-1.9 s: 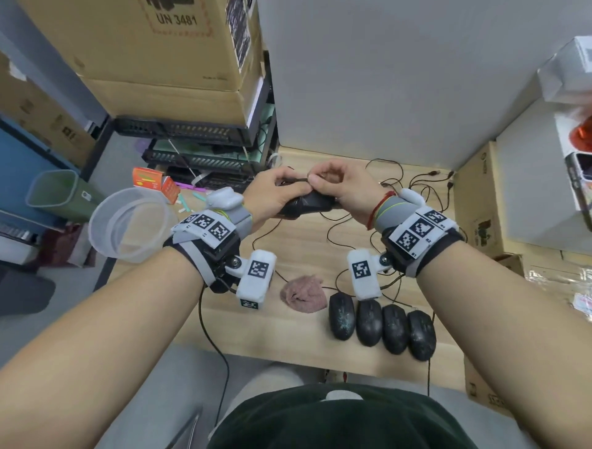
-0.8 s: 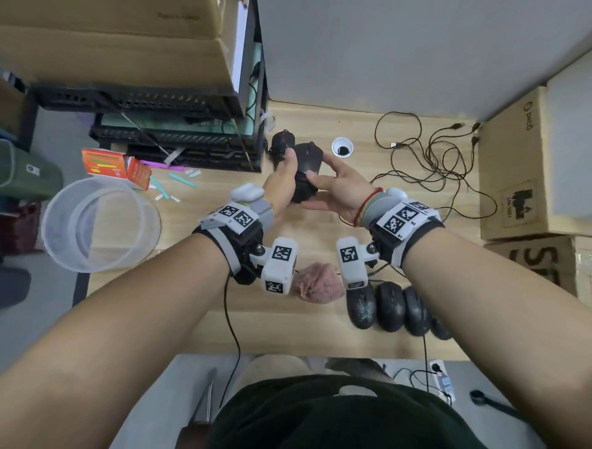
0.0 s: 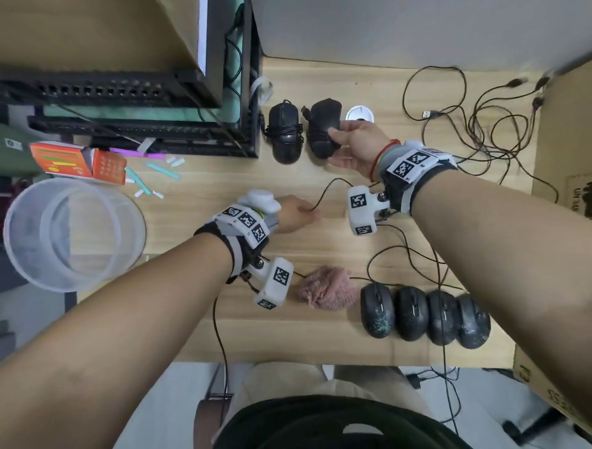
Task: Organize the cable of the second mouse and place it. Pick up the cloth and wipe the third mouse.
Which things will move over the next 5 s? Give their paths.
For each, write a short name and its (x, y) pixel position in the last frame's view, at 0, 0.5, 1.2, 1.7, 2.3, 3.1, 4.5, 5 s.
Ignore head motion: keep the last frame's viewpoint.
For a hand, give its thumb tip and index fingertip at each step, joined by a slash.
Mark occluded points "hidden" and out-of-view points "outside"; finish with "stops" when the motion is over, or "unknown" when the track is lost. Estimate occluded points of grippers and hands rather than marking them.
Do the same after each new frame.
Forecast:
black mouse with wrapped cable: (324, 128) (320, 134) (317, 138) stops
pink cloth: (327, 288) (327, 288) (327, 288) (329, 292) (397, 284) (388, 308) (343, 313) (342, 321)
black wired mouse: (377, 309) (377, 309) (377, 309) (377, 309) (377, 309) (373, 318) (333, 312) (326, 300)
left hand: (319, 211)/(315, 217) (315, 205)/(309, 214) (308, 191)/(295, 177) (311, 243)/(313, 246) (367, 275)/(371, 279) (359, 295)/(373, 308) (326, 266)/(367, 286) (326, 264)/(365, 262)
right hand: (328, 135)/(325, 131) (331, 132)/(325, 127) (340, 158)/(346, 164) (329, 294)/(335, 283) (401, 282)/(394, 275) (402, 304)/(394, 299) (347, 346)/(376, 352) (353, 366)/(371, 370)

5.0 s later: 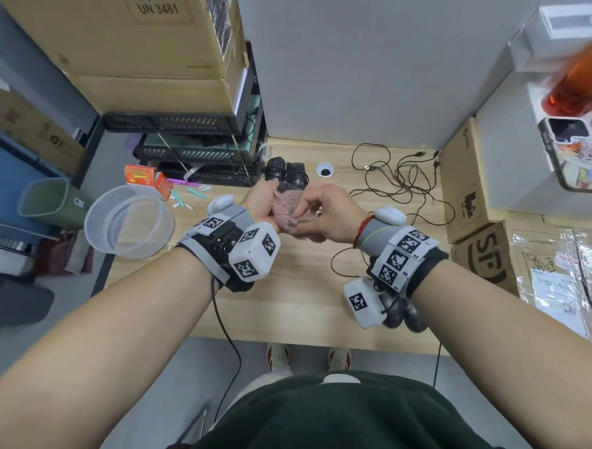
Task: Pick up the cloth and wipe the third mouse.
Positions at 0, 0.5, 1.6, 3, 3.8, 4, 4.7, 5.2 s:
pink cloth: (288, 208) (300, 196) (294, 193) (309, 187) (313, 190) (314, 188) (307, 175) (316, 189)
black wired mouse: (284, 217) (280, 205) (287, 208) (290, 190) (287, 191) (290, 189) (305, 216) (297, 208)
left hand: (282, 184)/(307, 196) (283, 177)/(304, 188) (289, 167)/(316, 178) (283, 165)/(300, 179) (275, 164)/(296, 177) (282, 166)/(301, 178) (285, 145)/(344, 180) (309, 139)/(336, 184)
right hand: (293, 234)/(298, 221) (300, 212)/(307, 201) (291, 212)/(298, 204) (291, 211)/(321, 192) (301, 213)/(319, 198) (297, 196)/(322, 194) (306, 174)/(309, 170) (303, 173)/(311, 171)

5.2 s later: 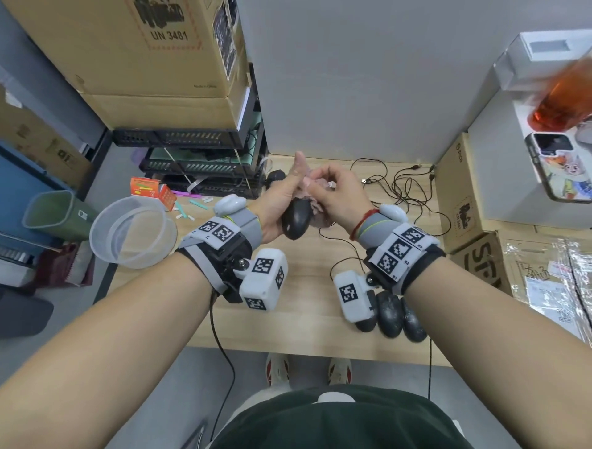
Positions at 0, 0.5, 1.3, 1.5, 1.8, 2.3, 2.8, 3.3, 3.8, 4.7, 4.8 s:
pink cloth: (314, 199) (308, 191) (331, 196) (318, 198) (321, 198) (329, 201) (329, 196) (339, 202) (315, 199) (306, 207) (317, 201)
black wired mouse: (296, 218) (293, 216) (300, 199) (291, 195) (290, 194) (304, 217) (305, 219) (305, 214) (286, 203) (283, 176) (291, 185)
left hand: (307, 152)/(333, 194) (291, 137)/(320, 197) (293, 175)/(300, 182) (285, 166)/(298, 177) (295, 164)/(304, 175) (291, 155)/(317, 198) (291, 152)/(316, 203) (294, 151)/(309, 192) (273, 148)/(297, 186) (260, 137)/(281, 164) (274, 139)/(295, 169)
right hand: (302, 184)/(310, 182) (300, 188)/(314, 188) (329, 180)/(336, 175) (309, 195)/(317, 181) (310, 190)/(320, 177) (310, 184)/(325, 178) (310, 185)/(326, 179) (317, 175)/(327, 175) (297, 192)/(309, 187) (289, 206)/(304, 196) (299, 179)/(316, 176)

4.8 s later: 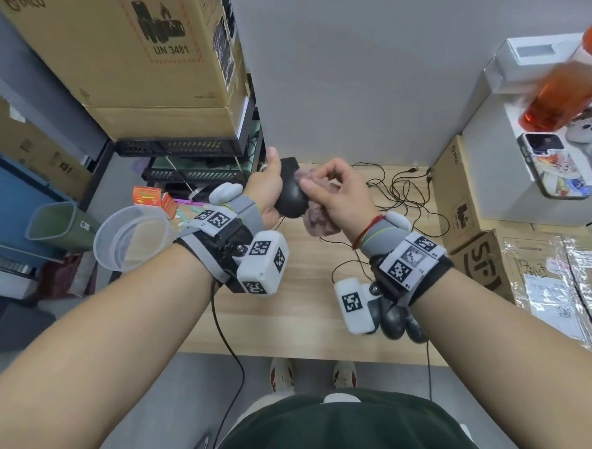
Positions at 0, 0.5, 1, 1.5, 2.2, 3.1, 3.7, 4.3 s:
pink cloth: (316, 204) (327, 189) (323, 193) (321, 196) (309, 186) (315, 188) (333, 187) (317, 195)
black wired mouse: (290, 189) (306, 195) (301, 191) (296, 198) (299, 207) (298, 214) (270, 227) (260, 223)
left hand: (273, 146)/(294, 173) (289, 156)/(312, 178) (283, 155)/(308, 172) (278, 159)/(306, 181) (288, 173)/(309, 180) (300, 174)/(312, 183) (296, 197)/(301, 208) (304, 192)/(301, 206)
right hand: (299, 183)/(315, 180) (309, 163)/(327, 171) (306, 161)/(323, 169) (306, 175)/(321, 176) (301, 187)/(301, 179) (305, 190)/(306, 184) (335, 180)/(334, 169) (313, 207)/(310, 201)

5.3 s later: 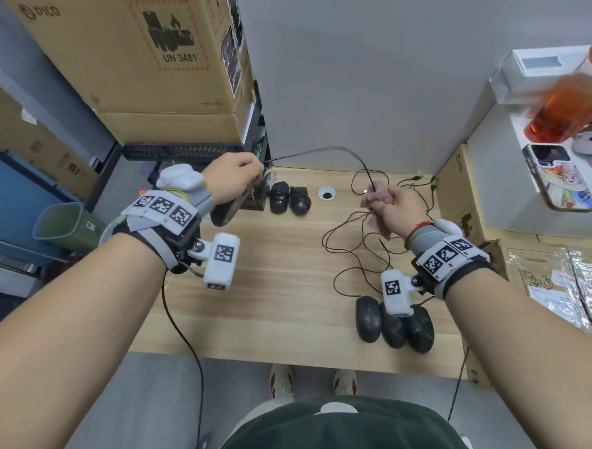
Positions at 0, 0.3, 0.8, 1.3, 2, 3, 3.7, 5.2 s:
pink cloth: (377, 202) (326, 199) (315, 210) (343, 231) (337, 198) (359, 248) (333, 194) (352, 200)
black wired mouse: (228, 206) (267, 227) (269, 234) (274, 209) (276, 231) (270, 187) (291, 222) (265, 217)
left hand: (260, 167)/(260, 183) (310, 170)/(300, 196) (303, 180)/(295, 204) (284, 165)/(295, 183) (306, 180)/(306, 209) (278, 142)/(280, 158) (318, 180)/(313, 197) (292, 178)/(283, 189)
right hand: (374, 203)/(365, 200) (315, 198)/(315, 201) (305, 212)/(305, 213) (338, 236)/(340, 237) (327, 197)/(325, 196) (360, 256)/(358, 257) (328, 199)/(329, 202) (342, 196)/(343, 198)

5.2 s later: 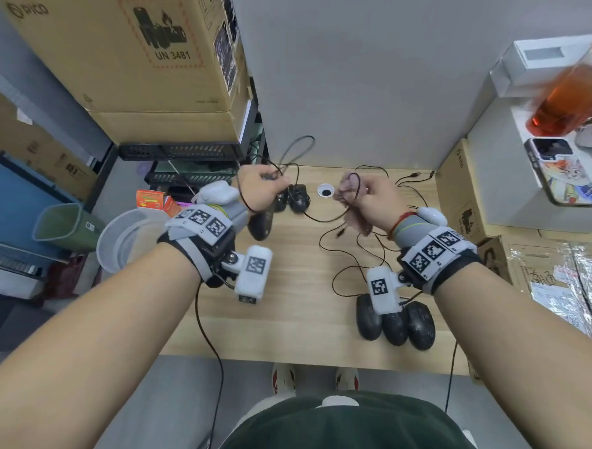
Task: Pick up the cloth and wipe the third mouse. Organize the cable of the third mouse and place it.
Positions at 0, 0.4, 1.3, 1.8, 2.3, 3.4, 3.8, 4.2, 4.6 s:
pink cloth: (351, 199) (329, 206) (328, 232) (342, 233) (360, 215) (310, 293) stops
black wired mouse: (262, 218) (283, 222) (280, 228) (264, 210) (263, 216) (268, 247) (267, 220) (278, 205) (288, 172)
left hand: (289, 178)/(280, 189) (318, 191)/(316, 186) (320, 196)/(313, 203) (279, 166)/(279, 172) (274, 175)/(276, 182) (295, 229)/(289, 217) (291, 206)/(278, 162) (302, 207)/(294, 158) (310, 195)/(300, 185)
right hand: (340, 195)/(341, 197) (315, 208)/(319, 210) (311, 223)/(308, 225) (334, 238)/(332, 241) (358, 212)/(360, 218) (312, 190)/(304, 213) (317, 206)/(326, 191) (311, 173)/(312, 188) (328, 156)/(323, 176)

